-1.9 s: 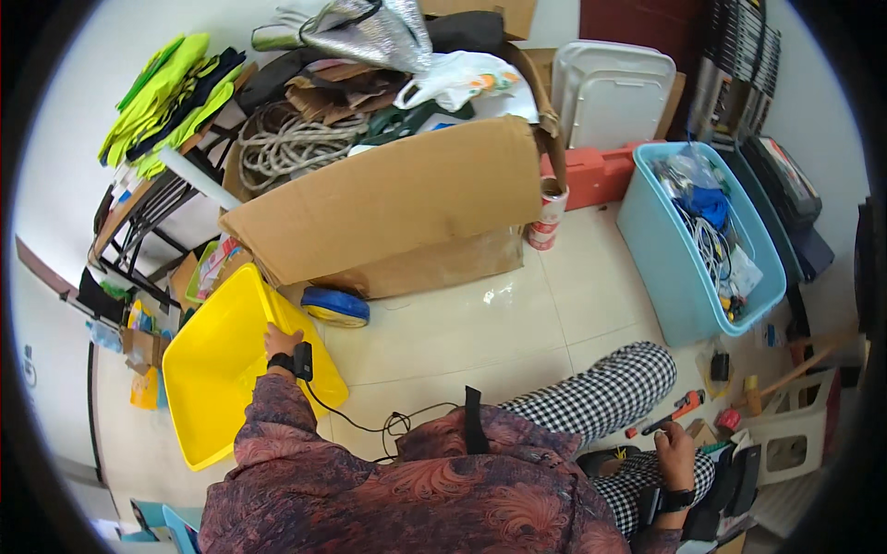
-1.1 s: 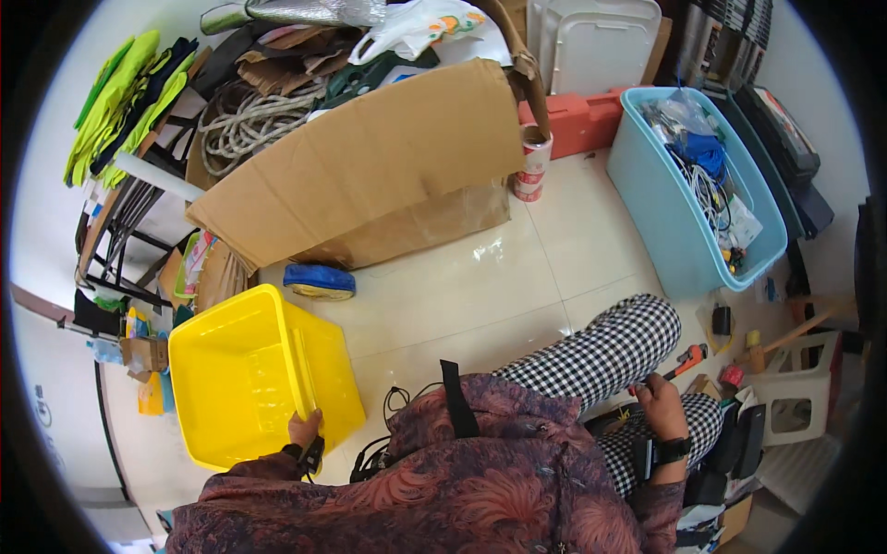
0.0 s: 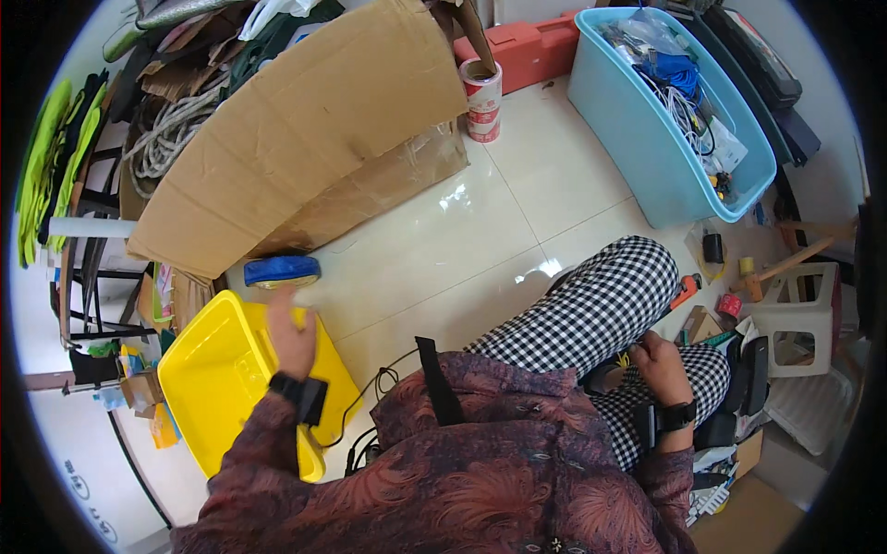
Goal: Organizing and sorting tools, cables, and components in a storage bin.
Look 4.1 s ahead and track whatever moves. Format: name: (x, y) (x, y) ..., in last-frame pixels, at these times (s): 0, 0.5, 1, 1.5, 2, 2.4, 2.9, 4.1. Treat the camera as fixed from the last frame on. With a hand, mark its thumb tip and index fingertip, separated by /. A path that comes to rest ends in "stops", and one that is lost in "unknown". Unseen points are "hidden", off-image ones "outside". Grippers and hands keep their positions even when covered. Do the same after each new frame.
left hand: (309, 313)/(291, 289) (435, 284)/(434, 275) (445, 275)/(443, 270) (415, 243)/(406, 244) (423, 240)/(418, 239) (419, 271)/(408, 262) (601, 195)/(600, 194) (645, 104)/(613, 99)
right hand: (638, 349)/(640, 340) (730, 414)/(741, 402) (726, 424)/(732, 420) (729, 428)/(731, 426) (727, 437)/(728, 435) (716, 421)/(719, 416) (714, 415)/(722, 411) (695, 389)/(704, 382)

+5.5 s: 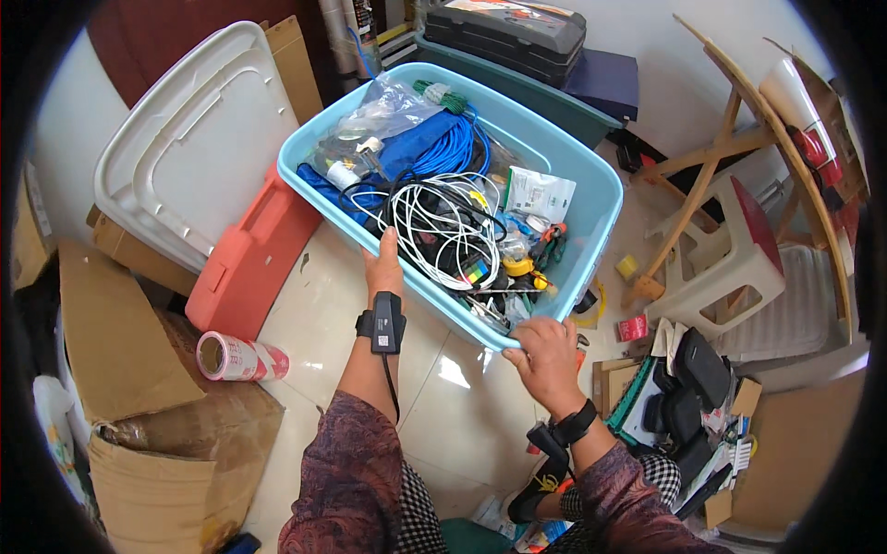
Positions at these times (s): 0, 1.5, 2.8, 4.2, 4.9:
yellow plastic bin: hidden hidden outside (248, 537) (232, 506)
light blue bin of cables: (450, 201) (462, 168) stops
left hand: (390, 233)/(384, 228) (381, 346)/(396, 340) outside (269, 504)/(275, 501) (265, 478)/(267, 469)
right hand: (508, 356)/(518, 336) (556, 469)/(563, 459) outside outside outside

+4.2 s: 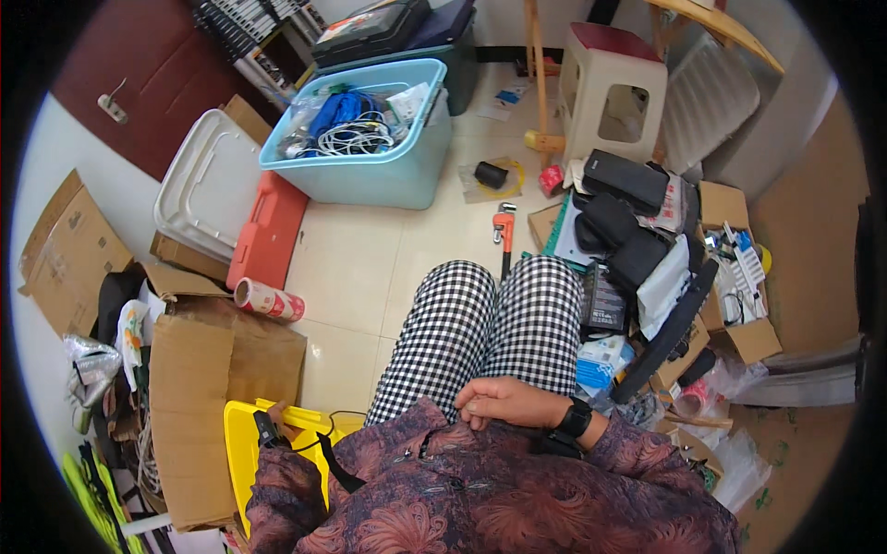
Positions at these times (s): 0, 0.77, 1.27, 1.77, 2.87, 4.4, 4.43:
yellow plastic bin: (284, 450) (272, 427) (330, 372) (326, 349) (357, 273) (343, 252) (343, 252)
left hand: (288, 397)/(296, 400) (287, 379)/(291, 378) (341, 288)/(334, 279) (316, 257)/(323, 256) (384, 171)/(394, 173) (500, 284)/(502, 282) (475, 295)/(478, 293)
right hand: (469, 405)/(458, 409) (459, 402)/(450, 408) (481, 392)/(474, 396) (460, 377)/(462, 391) (432, 368)/(439, 381) (529, 320)/(525, 314) (522, 321)/(518, 315)

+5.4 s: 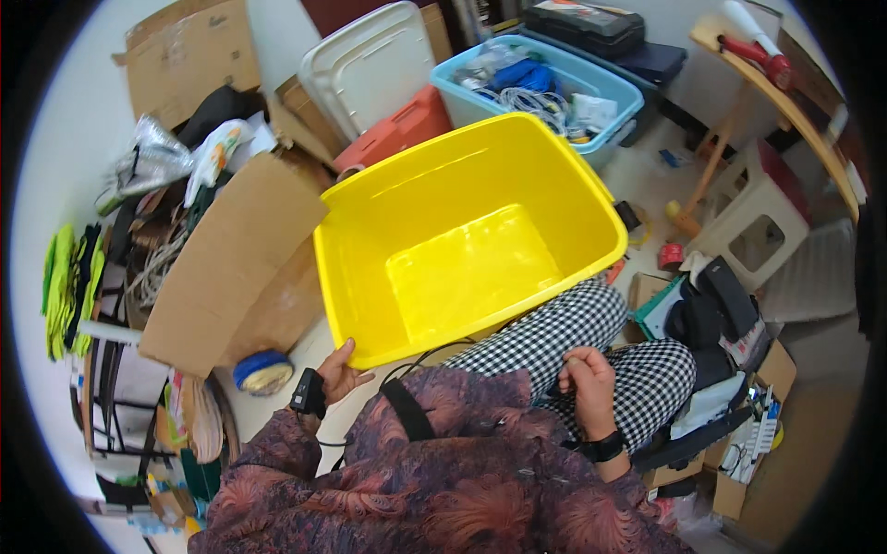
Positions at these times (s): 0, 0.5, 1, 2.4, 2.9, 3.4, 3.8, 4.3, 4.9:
yellow plastic bin: (464, 242) (468, 243) (471, 236) (462, 212) (476, 206) (481, 205) (482, 204) (484, 203) (476, 205)
stack of red and white tape rolls: hidden (351, 179) (351, 179) (351, 179) (359, 185) (359, 187) (373, 173) (377, 170) (363, 132)
left hand: (348, 344)/(354, 345) (353, 351)/(363, 336) (351, 345)/(361, 328) (366, 235)/(373, 229) (374, 188)/(381, 203) (373, 195)/(369, 194) (384, 186)/(382, 188) (385, 174)/(384, 175) (347, 112)/(344, 117)
right hand: (574, 358)/(567, 357) (579, 338)/(576, 335) (549, 318)/(565, 308) (530, 328)/(548, 319) (521, 327)/(531, 308) (521, 333)/(527, 318) (518, 334)/(528, 318) stops

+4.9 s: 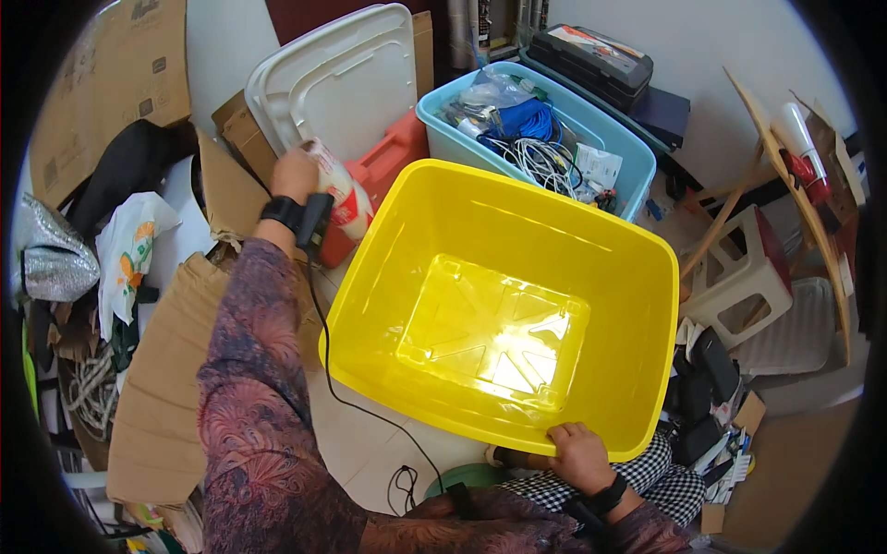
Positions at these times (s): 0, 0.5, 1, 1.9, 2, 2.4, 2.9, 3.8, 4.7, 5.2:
yellow plastic bin: (499, 312) (498, 309) (499, 312) (494, 310) (499, 314) (500, 308) (479, 316) (450, 257) (469, 250) (469, 250)
stack of red and white tape rolls: (337, 191) (275, 164) stops
left hand: (314, 155)/(307, 161) (272, 152)/(257, 132) (346, 198)/(341, 181) (447, 379)/(439, 359) (441, 373)/(438, 353) (427, 353)/(425, 336) (383, 342)/(384, 331) (335, 276)/(333, 269) (445, 479)/(444, 473) (426, 488)/(423, 482)
right hand: (544, 458)/(555, 438) (548, 457)/(551, 437) (546, 455)/(550, 440) (541, 465)/(548, 446) (538, 476)/(545, 456) (524, 477)/(530, 460) (478, 487)/(483, 471) (464, 417)/(470, 402) outside outside

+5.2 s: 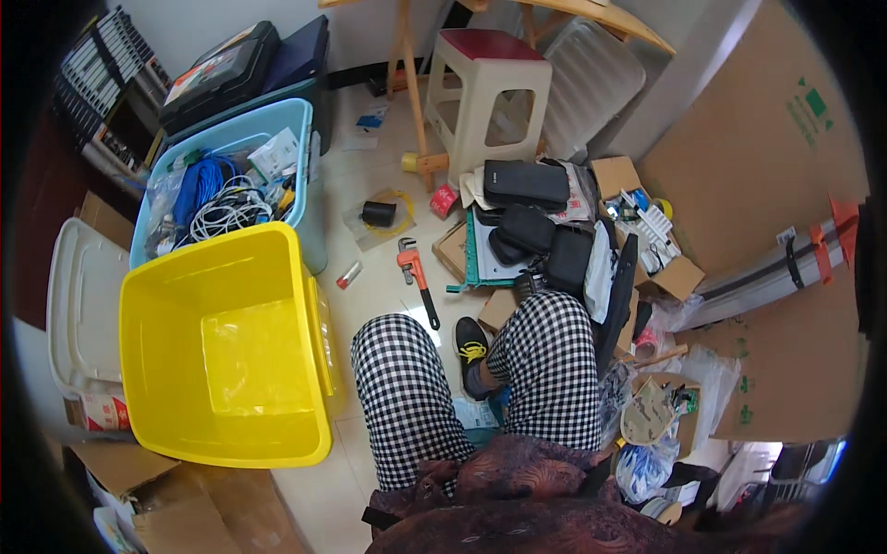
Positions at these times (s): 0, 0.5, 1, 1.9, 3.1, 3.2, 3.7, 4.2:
white plastic mailer package: (599, 273) (599, 273) (602, 258) (449, 259) (278, 295) (283, 309) stops
left hand: (414, 497)/(412, 493) (406, 375)/(407, 352) (511, 289)/(515, 291) (435, 271)/(445, 259) (265, 302)/(274, 301) (257, 275)/(263, 272) (295, 287)/(325, 267) (433, 256)/(442, 248)
right hand: (623, 520)/(617, 526) (613, 212)/(605, 212) (579, 293)/(603, 271) (484, 293)/(470, 275) (427, 370)/(433, 358) (425, 370)/(430, 358) (425, 366)/(429, 359) (432, 337)/(429, 334)

